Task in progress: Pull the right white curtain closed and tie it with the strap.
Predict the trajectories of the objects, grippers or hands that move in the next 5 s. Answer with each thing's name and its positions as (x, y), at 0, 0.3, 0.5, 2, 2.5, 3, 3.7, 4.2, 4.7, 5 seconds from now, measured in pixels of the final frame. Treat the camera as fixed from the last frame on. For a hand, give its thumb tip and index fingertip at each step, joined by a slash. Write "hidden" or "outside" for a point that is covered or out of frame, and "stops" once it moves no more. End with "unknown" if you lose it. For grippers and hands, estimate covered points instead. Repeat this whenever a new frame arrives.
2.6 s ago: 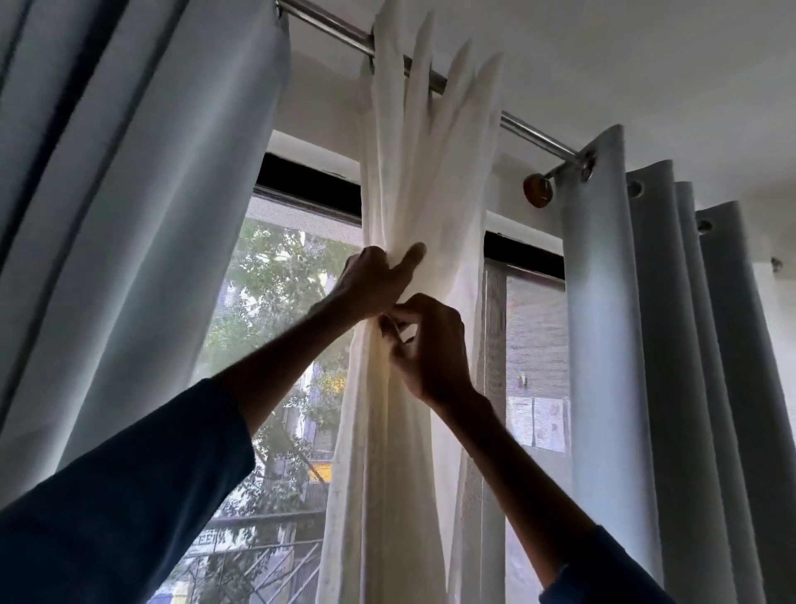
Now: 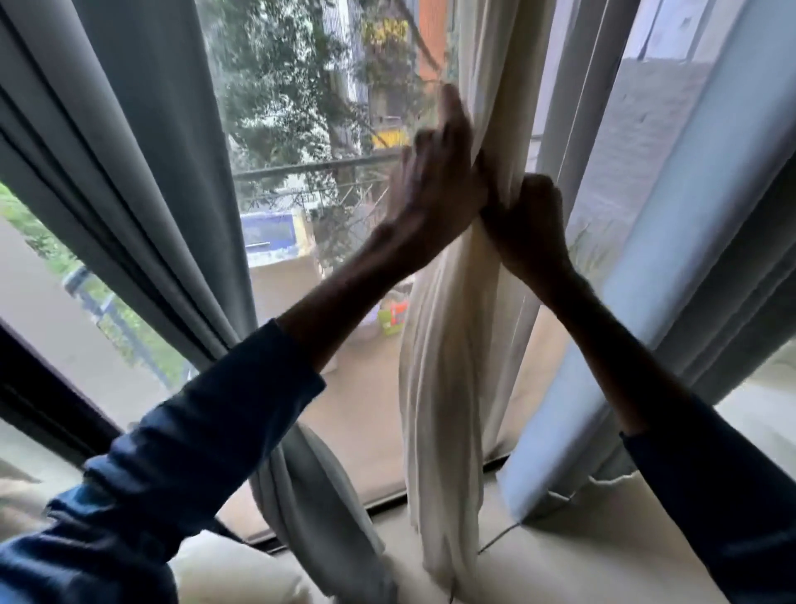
white sheer curtain: (479, 212) (476, 257) (470, 282) (459, 308) (454, 312) (438, 309) (442, 306) (428, 310) (429, 308) (436, 319)
white fabric tie strap: hidden hidden hidden hidden hidden hidden hidden (455, 395) (462, 439) (457, 426)
left hand: (476, 145)/(437, 79) (473, 224)/(457, 209) (478, 234)/(459, 216) (476, 279)/(470, 289) (475, 282)/(475, 303) (440, 268)/(436, 278) (454, 325)/(457, 308) (435, 332)/(456, 308) (444, 328)/(439, 318) (451, 353)/(448, 343)
right hand: (481, 162)/(498, 223) (465, 273)/(460, 250) (431, 320)/(459, 260) (438, 364)/(452, 290) (456, 437)/(474, 413) (476, 432)/(471, 425) (445, 380)/(455, 332) (441, 402)/(447, 396) (464, 392)/(457, 380) (447, 392)/(447, 388)

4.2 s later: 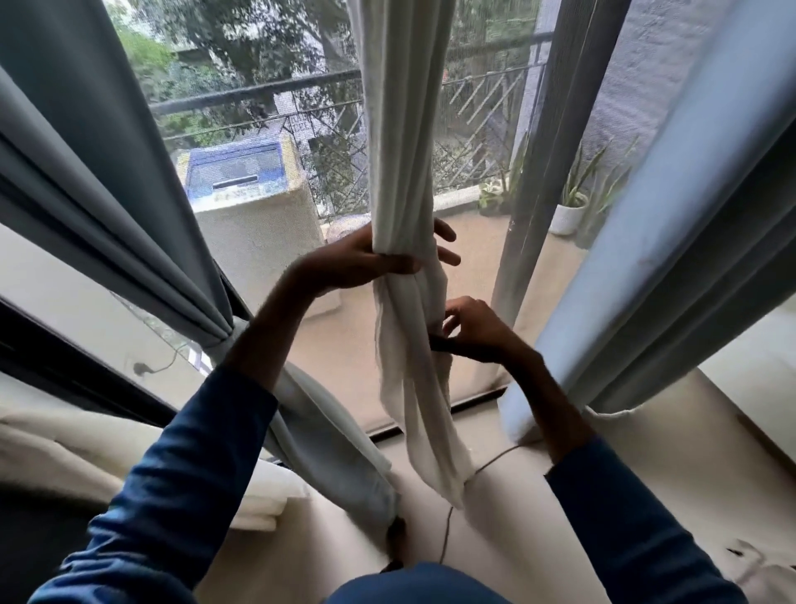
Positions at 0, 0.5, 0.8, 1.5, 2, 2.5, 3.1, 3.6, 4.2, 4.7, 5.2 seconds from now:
white sheer curtain: (408, 243) (408, 240) (417, 252) (420, 265) (415, 263) (418, 276) (421, 283) (433, 288) (435, 281) (416, 250) (431, 258)
white fabric tie strap: (440, 334) (447, 379) (442, 366) (395, 375) (376, 365) (368, 369) (371, 351) (419, 360) (458, 348) (478, 350) (431, 374)
left hand: (413, 267)/(438, 239) (424, 262)/(420, 251) (433, 290)/(432, 279) (428, 290)/(404, 285) (408, 349)/(398, 313) (391, 351)/(406, 336) (383, 344)/(393, 340) (411, 334)/(407, 321) (439, 338)/(433, 330) (418, 298)/(409, 312) (418, 327)/(418, 316)
right hand: (426, 341)/(431, 336) (450, 331)/(443, 318) (432, 331)/(433, 327) (400, 379)/(399, 375) (384, 404)/(363, 368) (381, 376)/(414, 315) (392, 359)/(394, 366) (392, 372)/(395, 372) (412, 354)/(413, 339) (450, 346)/(449, 348) (410, 356)/(403, 347)

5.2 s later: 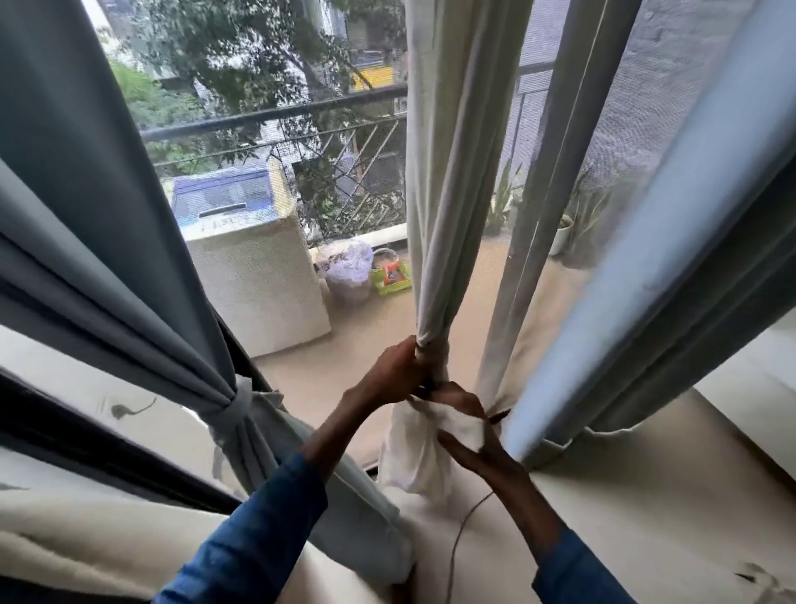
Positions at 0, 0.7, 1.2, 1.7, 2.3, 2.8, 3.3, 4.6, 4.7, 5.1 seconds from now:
white sheer curtain: (439, 293) (427, 282) (441, 279) (422, 255) (434, 244) (437, 242) (445, 232) (437, 233) (441, 233) (445, 245)
white fabric tie strap: (445, 417) (384, 340) (427, 351) (468, 319) (436, 345) (430, 334) (438, 312) (426, 306) (425, 308) (428, 322)
left hand: (429, 366)/(427, 354) (376, 326)/(382, 334) (415, 344)/(436, 339) (414, 309)/(429, 301) (422, 303)/(414, 331) (427, 317)/(423, 322) (436, 316)/(442, 319) (424, 305)/(431, 317) (426, 313)/(432, 323) (422, 324)/(423, 338)
right hand: (422, 398)/(414, 388) (413, 370)/(410, 348) (423, 368)/(424, 346) (465, 315)/(449, 317) (446, 365)/(447, 362) (420, 358)/(423, 362) (435, 311)/(433, 298) (434, 325)/(421, 302) (439, 324)/(428, 313) (437, 346)/(437, 329)

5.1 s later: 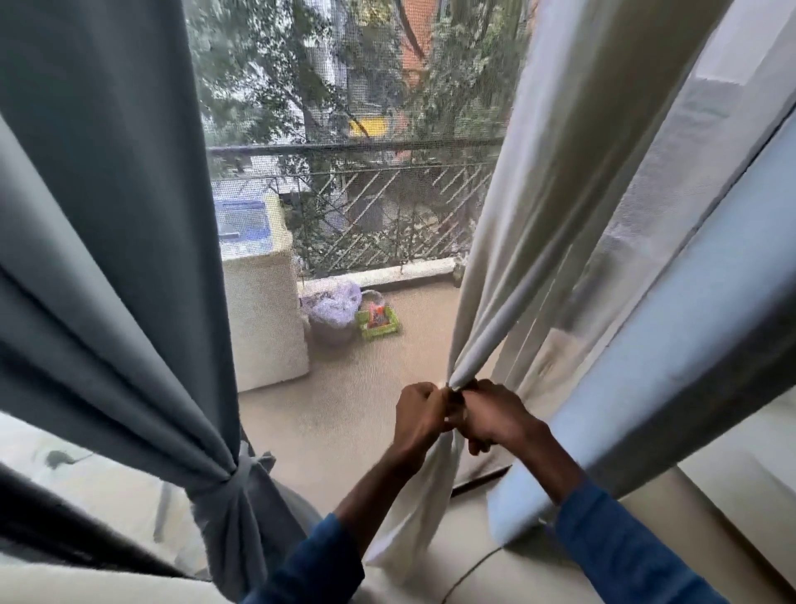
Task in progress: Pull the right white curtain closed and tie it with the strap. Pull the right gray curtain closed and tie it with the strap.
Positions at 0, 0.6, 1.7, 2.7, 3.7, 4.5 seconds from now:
white sheer curtain: (488, 318) (468, 310) hidden hidden hidden hidden
white fabric tie strap: (453, 394) (449, 370) hidden hidden hidden hidden
gray eyelet curtain: (690, 349) (690, 349) (690, 349) outside outside outside
left hand: (449, 398)/(447, 412) (449, 364)/(442, 387) outside unknown
right hand: (461, 422)/(460, 401) (484, 391)/(474, 372) outside outside outside outside

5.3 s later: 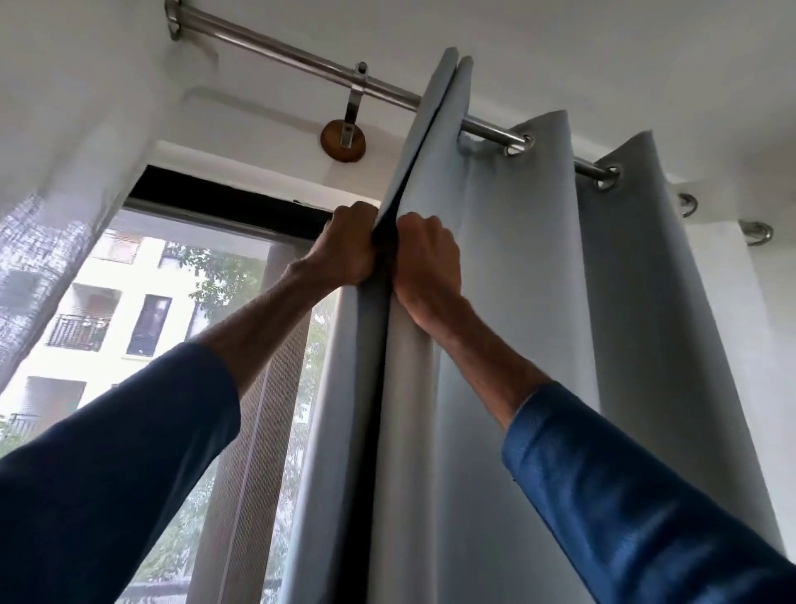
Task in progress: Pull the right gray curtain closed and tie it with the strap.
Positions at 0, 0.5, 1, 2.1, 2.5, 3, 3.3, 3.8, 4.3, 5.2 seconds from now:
gray eyelet curtain: (498, 399) (560, 422) (548, 428) (498, 408) (503, 429) (541, 444) (548, 441) (528, 437) (505, 435) (448, 456)
left hand: (385, 236)/(368, 242) (430, 367)/(428, 376) (447, 319)/(418, 354) (395, 305)/(384, 264) (413, 309)/(411, 307) (438, 331)/(439, 353) (458, 348)/(434, 377) (428, 359)/(418, 379) (428, 359)/(417, 380) (416, 375)/(397, 382)
right hand: (402, 232)/(400, 251) (456, 349)/(461, 373) (403, 413)/(410, 414) (457, 285)/(459, 270) (439, 308)/(439, 313) (443, 382)/(434, 356) (447, 438)/(430, 421) (543, 367)/(562, 343) (571, 353)/(577, 361) (420, 389)/(418, 375)

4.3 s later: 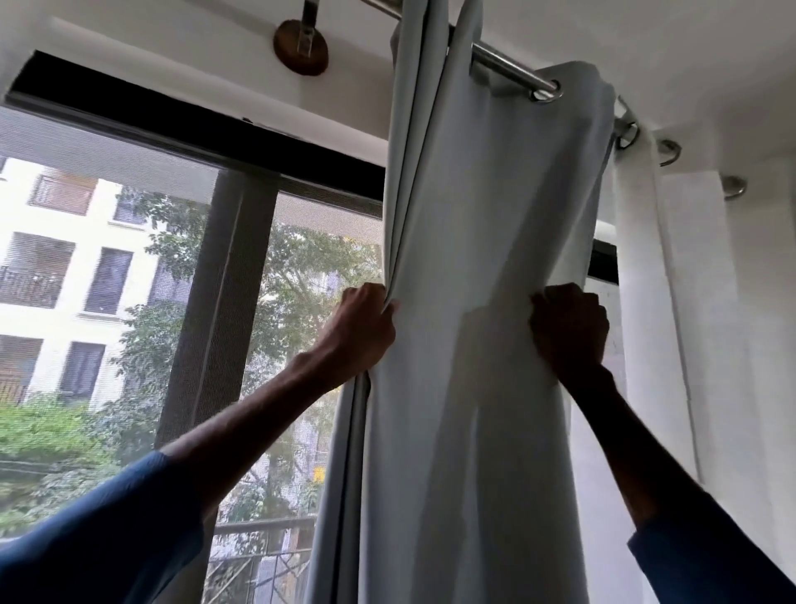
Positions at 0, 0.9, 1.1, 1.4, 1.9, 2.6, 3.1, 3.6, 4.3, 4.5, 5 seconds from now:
gray eyelet curtain: (466, 374) (402, 389) (412, 399) (413, 402) (432, 416) (418, 449) (426, 450) (418, 461) (419, 512) (419, 523) (398, 562)
left hand: (390, 297)/(376, 317) (374, 311)/(352, 318) (390, 287)/(371, 327) (395, 316)/(366, 325) (399, 347)/(386, 359) (419, 352)/(404, 364) (426, 359)/(432, 357) (403, 358)/(388, 360) (422, 411)/(416, 401) (414, 437)/(413, 396) (443, 437)/(413, 459)
right hand: (540, 295)/(545, 304) (378, 326)/(377, 312) (382, 367)/(372, 332) (389, 375)/(389, 382) (477, 361)/(482, 348) (412, 437)/(399, 442) (455, 362)/(424, 366) (434, 387)/(448, 383) (426, 480)/(431, 438) (430, 481)/(435, 463) (414, 516)/(404, 502)

